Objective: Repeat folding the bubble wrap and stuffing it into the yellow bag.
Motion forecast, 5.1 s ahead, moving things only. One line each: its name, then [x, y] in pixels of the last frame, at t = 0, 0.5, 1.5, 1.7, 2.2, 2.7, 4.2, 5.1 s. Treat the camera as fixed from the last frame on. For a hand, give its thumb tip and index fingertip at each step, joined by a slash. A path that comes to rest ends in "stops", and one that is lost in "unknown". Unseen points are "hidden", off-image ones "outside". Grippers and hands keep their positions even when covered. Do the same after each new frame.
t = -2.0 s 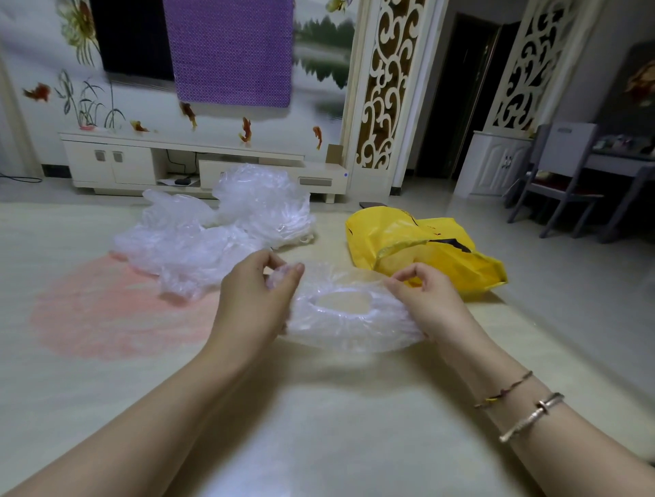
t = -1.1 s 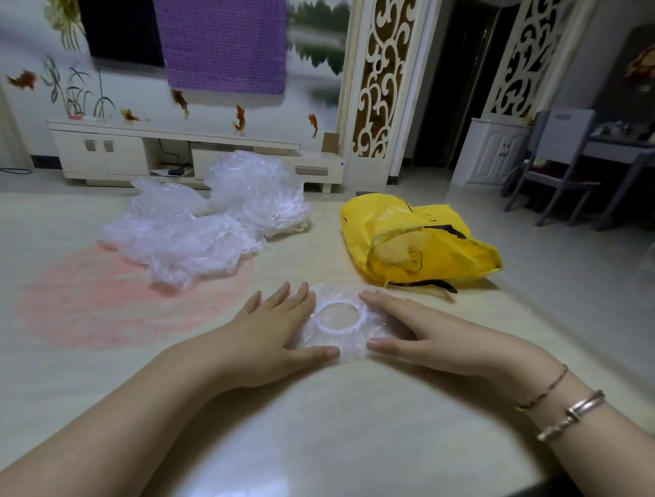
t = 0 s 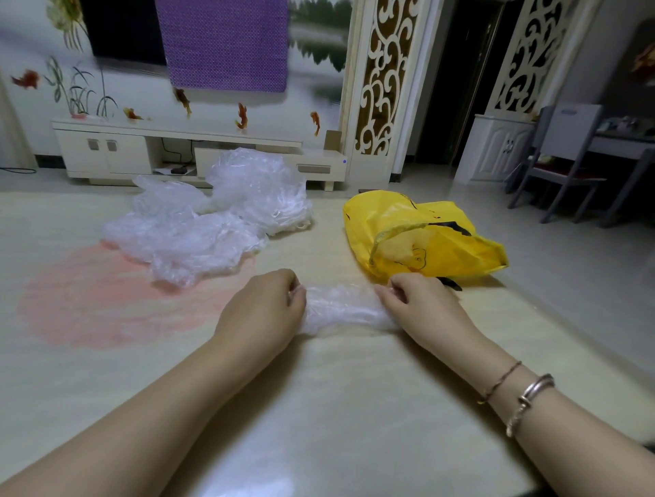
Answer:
clear plastic elastic cover: [344, 309] [342, 317] [327, 317] [327, 323] [327, 310] [322, 303] [328, 311] hidden
left hand: [300, 280]/[297, 296] [309, 292]/[303, 275] [320, 298]/[297, 264] [305, 285]/[299, 241] [336, 277]/[313, 280] [320, 305]/[299, 273] [318, 279]/[311, 285] [384, 256]/[387, 254]
right hand: [376, 282]/[401, 303] [375, 296]/[396, 306] [361, 343]/[340, 324] [364, 346]/[344, 338] [331, 293]/[350, 310] [349, 330]/[332, 294] [329, 304]/[329, 284] [387, 263]/[383, 268]

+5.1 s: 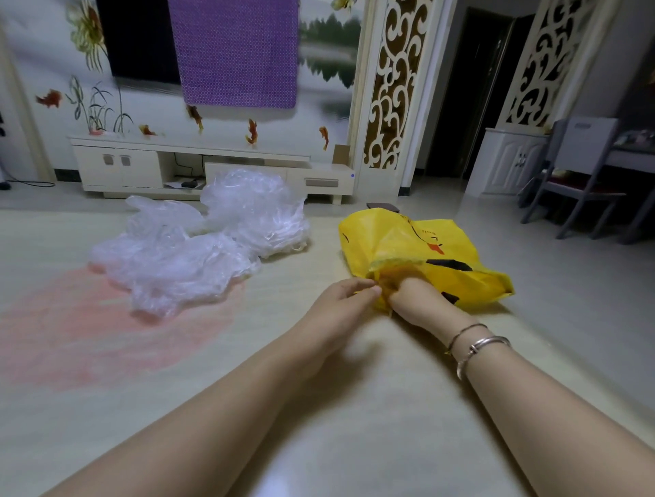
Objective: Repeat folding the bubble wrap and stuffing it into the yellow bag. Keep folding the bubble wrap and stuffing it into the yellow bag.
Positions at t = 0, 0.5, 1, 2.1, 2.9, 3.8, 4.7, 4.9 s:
clear plastic elastic cover: hidden hidden hidden [328, 318] [367, 310] [330, 341] [326, 379] [324, 376]
yellow bag: [420, 255] [414, 261] [409, 266] stops
left hand: [378, 287]/[382, 284] [344, 302]/[358, 294] [219, 284]/[219, 264] [321, 327]/[325, 312] [308, 324]/[288, 317] [268, 275]/[279, 284] [308, 404]/[316, 318] [312, 400]/[316, 311]
right hand: [385, 291]/[380, 294] [404, 298]/[388, 271] [391, 297]/[386, 304] [336, 317]/[319, 319] [421, 278]/[401, 280] [370, 300]/[365, 310] [354, 394]/[347, 325] [353, 402]/[342, 326]

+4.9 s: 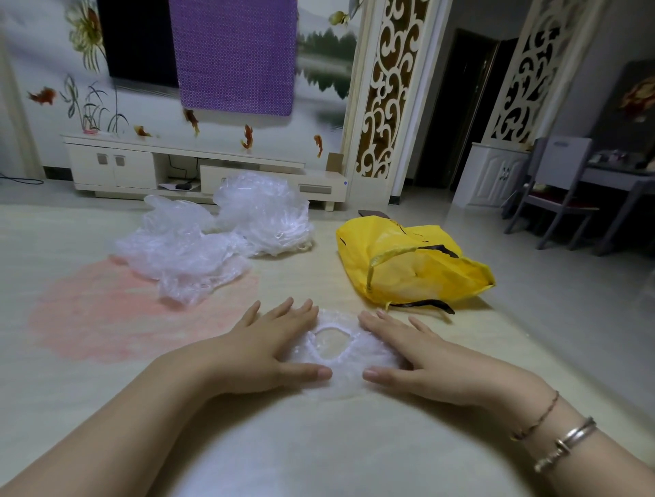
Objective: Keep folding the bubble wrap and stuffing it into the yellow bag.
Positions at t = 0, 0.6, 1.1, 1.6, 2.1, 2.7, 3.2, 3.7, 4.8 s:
clear plastic elastic cover: [338, 355] [333, 355] [339, 327] [332, 334] [363, 334] [360, 335] [340, 339] [328, 340] [328, 326]
left hand: [331, 370]/[328, 300] [324, 392]/[325, 334] [301, 304]/[287, 325] [287, 310]/[279, 301] [351, 333]/[334, 320] [341, 312]/[328, 334] [356, 297]/[348, 302] [319, 315]/[301, 286] [316, 328]/[302, 301]
right hand: [364, 375]/[352, 312] [374, 358]/[352, 341] [375, 309]/[382, 326] [364, 313]/[381, 318] [366, 312]/[389, 321] [369, 329]/[393, 329] [383, 302]/[375, 295] [341, 356]/[337, 317] [349, 327]/[350, 314]

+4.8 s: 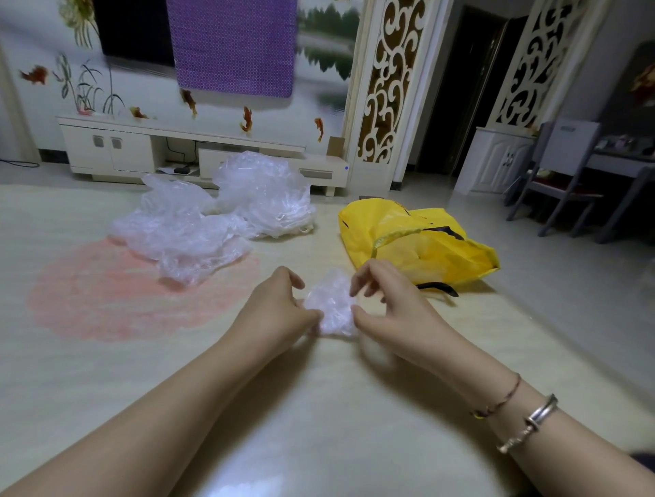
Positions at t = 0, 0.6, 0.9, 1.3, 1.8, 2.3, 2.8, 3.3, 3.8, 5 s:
clear plastic elastic cover: [332, 306] [335, 302] [337, 314] [327, 314] [402, 276] hidden hidden hidden hidden hidden
yellow bag: [413, 243] [413, 243] [413, 243] [413, 243] [413, 243] [416, 238] [401, 232] [405, 236] [397, 234] [398, 232]
left hand: [319, 309]/[305, 281] [350, 311]/[331, 281] [337, 314]/[329, 313] [311, 296]/[316, 305] [342, 269]/[341, 281] [381, 267]/[387, 268] [384, 268]/[395, 266] [325, 261]/[349, 258] [279, 264]/[304, 263] [311, 260]/[324, 266]
right hand: [353, 308]/[354, 294] [350, 324]/[344, 326] [345, 309]/[352, 301] [334, 301]/[338, 292] [433, 275]/[412, 285] [402, 265]/[384, 260] [399, 262]/[392, 256] [401, 264]/[394, 260] [408, 253]/[409, 262] [336, 267]/[323, 261]

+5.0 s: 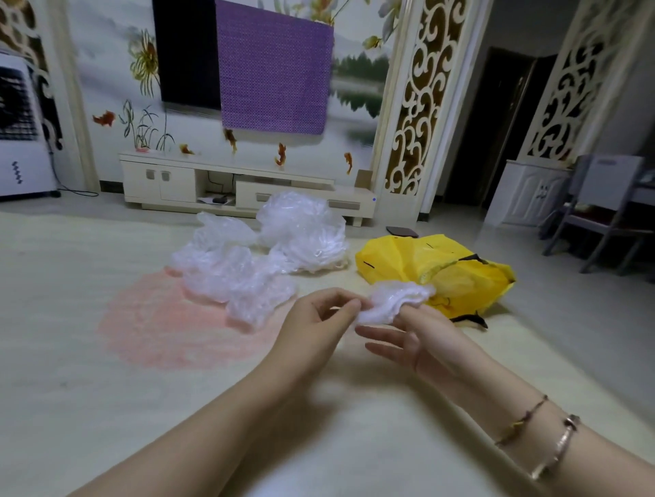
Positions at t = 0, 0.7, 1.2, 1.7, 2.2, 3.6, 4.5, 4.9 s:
clear plastic elastic cover: [389, 302] [378, 316] [404, 369] [366, 340] [382, 341] [387, 374] [373, 349] [384, 345]
left hand: [356, 302]/[369, 308] [338, 306]/[337, 312] [366, 302]/[381, 314] [346, 294]/[332, 295] [343, 308]/[336, 320] [380, 401]/[367, 358] [325, 315]/[321, 315] [369, 299]/[358, 297]
right hand: [380, 309]/[367, 303] [420, 304]/[409, 300] [409, 303]/[416, 311] [404, 321]/[401, 323] [419, 310]/[418, 312] [423, 407]/[401, 366] [415, 327]/[430, 330] [406, 324]/[425, 335]

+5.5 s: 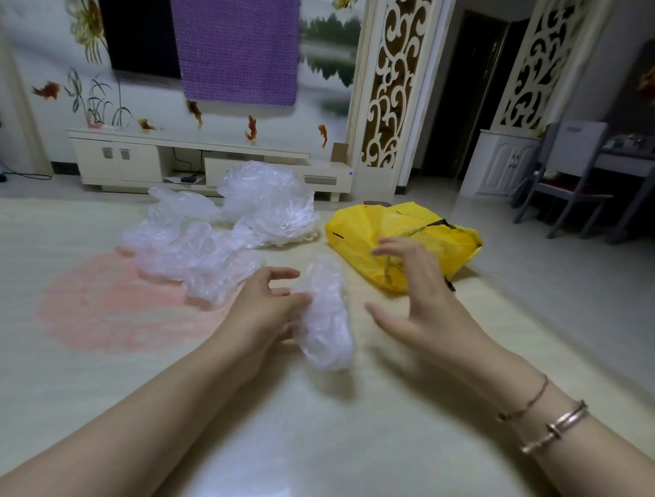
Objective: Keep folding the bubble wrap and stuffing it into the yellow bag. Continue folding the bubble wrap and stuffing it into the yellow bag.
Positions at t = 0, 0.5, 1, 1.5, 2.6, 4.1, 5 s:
clear plastic elastic cover: [219, 276] [219, 276] [219, 276] [219, 276] [219, 276] [219, 276] [323, 293]
left hand: [311, 294]/[303, 269] [307, 299]/[322, 280] [323, 314]/[309, 291] [319, 309]/[301, 281] [296, 299]/[310, 307] [310, 267]/[315, 261] [331, 268]/[335, 250]
right hand: [367, 302]/[372, 255] [346, 351]/[329, 348] [331, 295]/[340, 290] [347, 342]/[328, 318] [327, 294]/[333, 289] [400, 277]/[383, 268] [348, 277]/[346, 284]

